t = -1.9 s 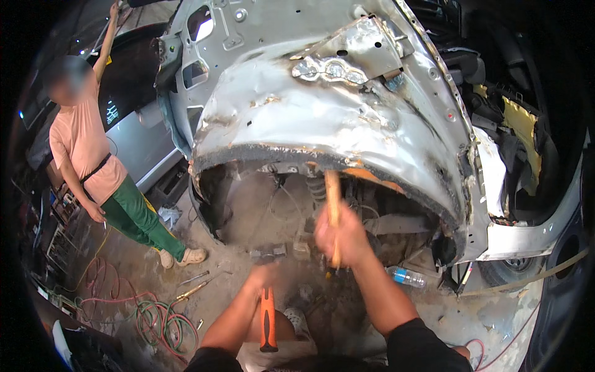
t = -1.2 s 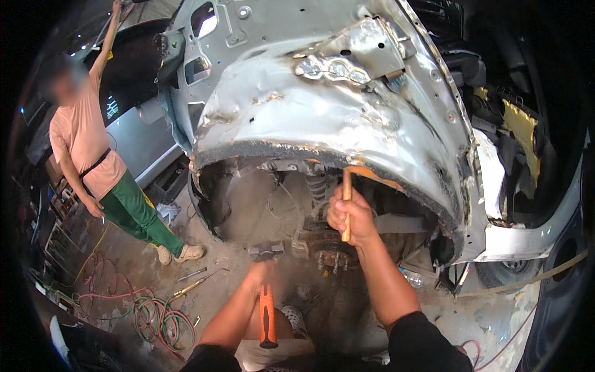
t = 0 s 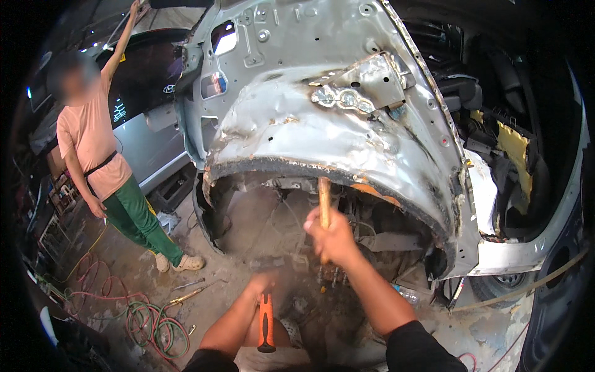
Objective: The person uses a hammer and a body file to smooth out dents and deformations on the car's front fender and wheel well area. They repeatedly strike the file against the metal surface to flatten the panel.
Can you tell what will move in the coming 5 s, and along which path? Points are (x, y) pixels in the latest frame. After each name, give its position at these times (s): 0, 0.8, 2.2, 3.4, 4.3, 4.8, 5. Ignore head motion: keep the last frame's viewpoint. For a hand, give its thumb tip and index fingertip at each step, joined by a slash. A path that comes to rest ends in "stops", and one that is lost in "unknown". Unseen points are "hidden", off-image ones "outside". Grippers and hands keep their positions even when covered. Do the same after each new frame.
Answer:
wooden-handled body hammer: (324, 206) (314, 204) (340, 209) (360, 209) (375, 223) (376, 246) (375, 274)
orange-and-black-handled sledge hammer: (266, 302) (266, 303) (271, 302) (272, 298) (268, 299) (280, 299) (292, 302)
left hand: (278, 273)/(275, 276) (277, 272)/(273, 277) (284, 273)/(281, 276) (282, 272)/(281, 274) (281, 273)/(277, 275) (285, 267)/(282, 272) (291, 268)/(288, 269)
right hand: (306, 224)/(310, 221) (299, 221)/(302, 217) (321, 221)/(324, 217) (339, 215)/(341, 213) (353, 237)/(356, 236) (385, 280)/(390, 254) (389, 300)/(391, 276)

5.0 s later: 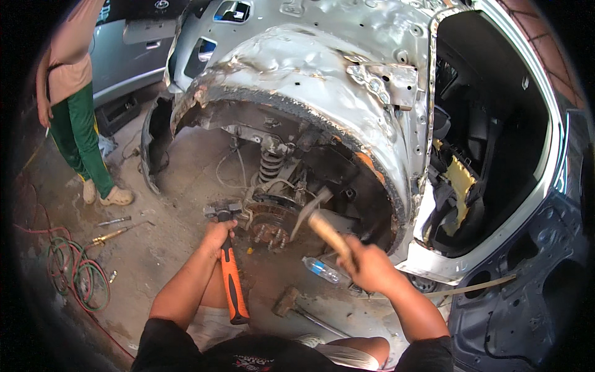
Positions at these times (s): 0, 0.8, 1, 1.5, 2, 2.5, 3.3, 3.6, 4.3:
wooden-handled body hammer: (331, 236) (341, 213) (323, 253) (356, 225) (329, 267) (336, 286) (344, 307) (351, 284) (361, 230)
orange-and-black-handled sledge hammer: (228, 257) (224, 258) (221, 258) (220, 258) (221, 262) (228, 266) (267, 267) (279, 266) (236, 287)
left hand: (233, 220)/(228, 221) (231, 221)/(226, 221) (230, 220)/(225, 220) (230, 223)/(224, 223) (234, 224)/(230, 223) (247, 229)/(242, 226) (292, 232)/(288, 231) (302, 226)/(295, 224) (257, 242)/(250, 238)
right hand: (342, 261)/(345, 241) (356, 242)/(362, 232) (349, 264)/(354, 250) (357, 255)/(365, 246) (342, 284)/(346, 273) (352, 298)/(352, 285) (341, 323)/(340, 317) (332, 292)/(329, 286) (339, 223)/(338, 223)

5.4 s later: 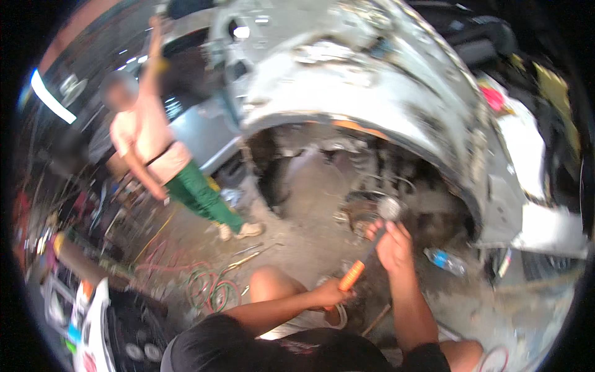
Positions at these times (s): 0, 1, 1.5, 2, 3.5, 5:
orange-and-black-handled sledge hammer: (364, 256) (388, 213) (395, 220) (387, 227) (388, 225) (385, 237)
left hand: (354, 289)/(349, 283) (390, 240)/(382, 245) (398, 240)/(391, 241) (396, 252)/(387, 256) (381, 255)/(369, 256) (385, 265)/(384, 245)
right hand: (390, 223)/(386, 219) (388, 171)/(393, 173) (397, 186)/(400, 186) (388, 181)/(391, 189) (397, 193)/(401, 197) (395, 206)/(402, 194)

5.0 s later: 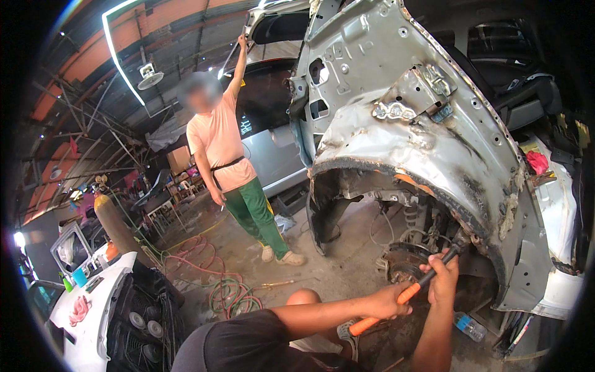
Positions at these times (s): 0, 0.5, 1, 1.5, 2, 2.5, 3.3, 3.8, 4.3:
orange-and-black-handled sledge hammer: (418, 285) (400, 290) (399, 284) (433, 283) (444, 292) (440, 288) (426, 289) (426, 295) (428, 295)
left hand: (411, 311)/(415, 292) (424, 271)/(427, 270) (414, 238)/(425, 255) (440, 207)/(453, 234) (461, 217)/(471, 241) (446, 219)/(460, 240) (443, 221)/(456, 245) (445, 221)/(462, 245) (459, 217)/(472, 243)
right hand: (433, 258)/(442, 248) (411, 271)/(419, 259) (426, 327)/(436, 321) (411, 367)/(420, 366) (414, 366)/(420, 369) (412, 365)/(415, 368) (407, 369)/(412, 369) (394, 365)/(400, 368) outside

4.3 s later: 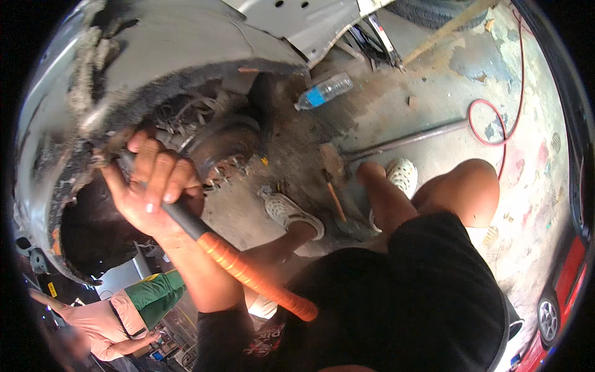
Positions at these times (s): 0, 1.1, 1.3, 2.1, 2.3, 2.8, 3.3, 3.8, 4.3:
wooden-handled body hammer: (335, 199) (394, 118) (464, 2) hidden hidden (248, 14) (274, 68) (437, 48) (405, 59)
orange-and-black-handled sledge hammer: (200, 234) (222, 203) (221, 203) (230, 194) (227, 199) (240, 188) (236, 187) (239, 182) (249, 168)
left hand: (99, 160)/(130, 146) (125, 140)/(157, 128) (126, 142)/(158, 132) (134, 132)/(162, 124) (134, 135)/(161, 127) (141, 124)/(170, 117) (146, 116)/(180, 111) (163, 102)/(197, 102) (185, 94)/(216, 97)
right hand: (360, 176)/(362, 174) (411, 150)/(391, 104) (434, 68)/outside (231, 82)/outside (239, 47)/(269, 10) (305, 84)/(314, 86) (324, 97)/(323, 92) (401, 73)/(392, 78) (405, 92)/(396, 103)

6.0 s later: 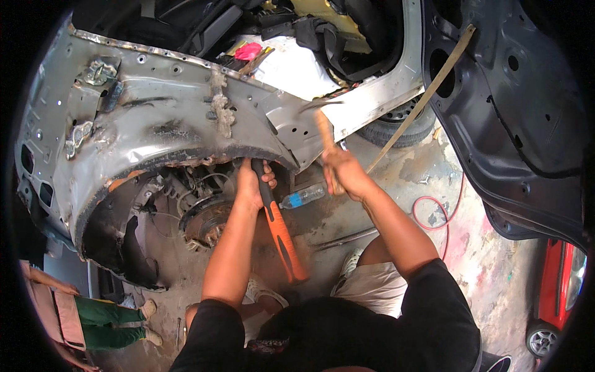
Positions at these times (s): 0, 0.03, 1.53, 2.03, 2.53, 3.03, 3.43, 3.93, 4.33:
wooden-handled body hammer: (327, 141) (312, 152) (295, 243) (294, 197) (298, 219) (296, 207) (297, 236) (336, 256) (336, 250)
orange-and-black-handled sledge hammer: (271, 206) (272, 206) (219, 229) (219, 248) (242, 262) (228, 259) (225, 258) (224, 229) (225, 201)
left hand: (246, 155)/(262, 163) (246, 155)/(262, 163) (183, 190)/(205, 195) (202, 205)/(217, 215) (249, 219)/(253, 234) (226, 213)/(233, 228) (216, 212)/(228, 225) (188, 190)/(213, 194) (187, 157)/(219, 159)
right hand: (324, 154)/(325, 166) (320, 162)/(322, 174) (303, 251)/(308, 247) (292, 213)/(298, 213) (303, 225)/(309, 222) (295, 213)/(300, 213) (301, 245)/(308, 242) (335, 265)/(339, 259) (336, 263)/(339, 253)

